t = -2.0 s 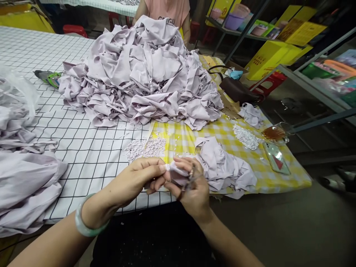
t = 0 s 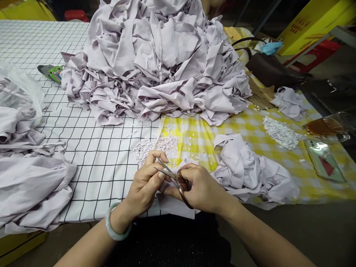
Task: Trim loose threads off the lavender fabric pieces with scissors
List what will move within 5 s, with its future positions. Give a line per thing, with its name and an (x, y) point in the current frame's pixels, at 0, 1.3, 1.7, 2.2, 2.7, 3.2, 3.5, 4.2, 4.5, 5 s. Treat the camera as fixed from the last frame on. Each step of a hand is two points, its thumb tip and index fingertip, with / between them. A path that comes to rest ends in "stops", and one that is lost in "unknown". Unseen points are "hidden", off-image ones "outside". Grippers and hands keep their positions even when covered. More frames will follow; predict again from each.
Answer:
metal scissors: (176, 179) (242, 204) (211, 234) (160, 191) (178, 227) (176, 186) (175, 181) (176, 178) (179, 177) (188, 199)
lavender fabric piece: (174, 199) (173, 191) (164, 200) (142, 210) (137, 218) (154, 223) (157, 213) (162, 210) (164, 208) (159, 205)
left hand: (162, 171)/(170, 183) (185, 223)/(187, 238) (170, 216)/(174, 228) (125, 235)/(148, 265) (112, 239)/(129, 252) (146, 180)/(157, 195) (154, 173)/(164, 187) (162, 173)/(171, 185) (169, 170)/(174, 182) (143, 175)/(148, 189)
right hand: (162, 189)/(188, 193) (215, 202)/(227, 209) (181, 239)/(194, 241) (140, 211)/(147, 207) (147, 217)/(149, 219) (160, 208)/(181, 200) (163, 202)/(189, 193) (166, 195)/(188, 192) (170, 190)/(192, 190) (171, 209)/(176, 194)

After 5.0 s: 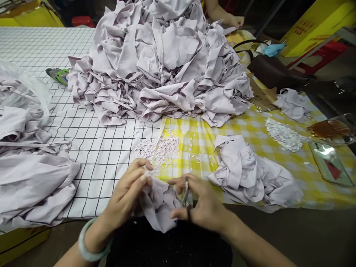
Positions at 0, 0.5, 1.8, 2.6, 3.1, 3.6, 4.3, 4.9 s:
metal scissors: (187, 198) (276, 150) (262, 157) outside (245, 176) (180, 163) (170, 189) (174, 186)
lavender fabric piece: (159, 203) (190, 159) hidden hidden hidden hidden hidden hidden
lavender fabric piece: (236, 165) (236, 165) (230, 155) (287, 163) (184, 211) (186, 215) (170, 218) (162, 215)
left hand: (143, 173)/(149, 187) (187, 140)/(200, 121) (217, 150)/(220, 150) (264, 172)/(264, 175) (181, 206)/(188, 205) (170, 239)/(176, 259) (169, 193)/(171, 209) (160, 169)/(165, 181)
right hand: (171, 208)/(176, 193) (232, 154)/(221, 159) (252, 164)/(258, 167) outside (194, 193)/(205, 180) (165, 190)/(175, 184) (163, 212)/(166, 198) (155, 197)/(162, 185)

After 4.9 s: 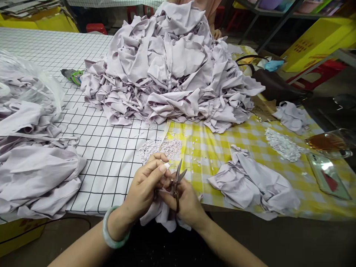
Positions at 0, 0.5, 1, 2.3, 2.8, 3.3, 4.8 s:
metal scissors: (177, 184) (177, 177) (179, 177) (187, 218) (146, 206) (140, 195) (162, 181)
lavender fabric piece: (163, 212) (170, 205) (174, 203) (128, 197) (118, 193) (118, 202) (113, 177)
left hand: (166, 165)/(170, 177) (163, 166)/(170, 175) (168, 168)/(175, 175) (106, 164)/(99, 165) (126, 217)/(125, 228) (118, 226)/(125, 227) (145, 176)/(153, 183)
right hand: (159, 192)/(165, 183) (166, 189)/(186, 190) (169, 186)/(188, 189) (179, 207)/(183, 209) (136, 213)/(142, 208) (130, 206)/(136, 199) (149, 196)/(168, 192)

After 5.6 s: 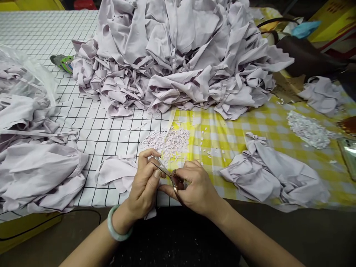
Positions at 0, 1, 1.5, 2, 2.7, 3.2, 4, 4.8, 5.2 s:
metal scissors: (170, 176) (170, 175) (291, 125) (321, 194) (337, 173) outside (349, 187) (275, 195) (234, 184)
lavender fabric piece: (120, 174) (139, 164) hidden hidden hidden hidden hidden hidden hidden
lavender fabric piece: hidden hidden (260, 167) (325, 172) (270, 162) (271, 170) (269, 167) (236, 177) (234, 243)
left hand: (157, 170)/(166, 180) (140, 180)/(142, 145) (245, 88)/(253, 80) (323, 155)/(296, 170) (242, 170)/(239, 180) (238, 166)/(235, 173) (244, 185)/(251, 214) (287, 192)/(316, 229) (247, 182)/(250, 213)
right hand: (159, 185)/(178, 189) (143, 181)/(159, 166) (276, 131)/(288, 126) (287, 196)/(311, 206) (290, 170)/(312, 164) (290, 156)/(289, 149) (276, 161)/(296, 166) (243, 197)/(229, 176) unknown

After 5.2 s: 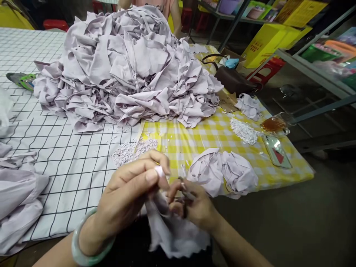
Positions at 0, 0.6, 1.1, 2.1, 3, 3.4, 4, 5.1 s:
metal scissors: (186, 182) (160, 178) (160, 178) (180, 178) (92, 172) (56, 166) (63, 147) (63, 182)
lavender fabric piece: (172, 228) (152, 206) (153, 205) (135, 203) (84, 215) (76, 212) (76, 198) (54, 199)
left hand: (162, 175)/(168, 197) (143, 172)/(149, 181) (146, 174)/(152, 180) (98, 172)/(105, 181) (82, 228)/(85, 225) (74, 225)/(75, 223) (59, 211)/(61, 203) (14, 214)/(40, 215)

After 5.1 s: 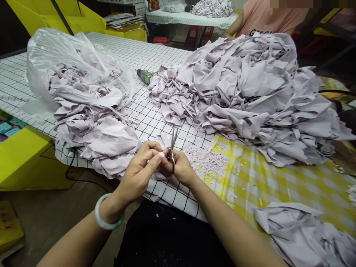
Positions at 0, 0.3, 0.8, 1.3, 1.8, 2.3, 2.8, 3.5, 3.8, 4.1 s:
metal scissors: (172, 149) (194, 174) (209, 185) (214, 184) (224, 186) (229, 191) (234, 157) (346, 209) outside outside
lavender fabric piece: (160, 157) (165, 157) (176, 155) (181, 155) (190, 155) (184, 162) (209, 143) hidden hidden hidden
lavender fabric piece: (289, 228) (289, 228) (289, 228) (289, 228) (289, 228) (289, 228) (289, 228) (289, 220) (301, 216) (324, 223)
left hand: (162, 155)/(167, 164) (173, 156)/(179, 168) (200, 169)/(200, 183) (209, 172)/(211, 183) (223, 172)/(222, 183) (180, 151)/(178, 159) (226, 151)/(238, 134) (295, 193)/(301, 196) (288, 201)/(286, 203) (325, 194)/(307, 191)
right hand: (153, 164)/(159, 160) (178, 180)/(186, 180) (197, 196)/(214, 199) (204, 192)/(217, 199) (215, 190)/(232, 207) (207, 189)/(215, 184) (215, 150)/(224, 147) (338, 209)/(348, 216) (340, 204)/(348, 207) outside

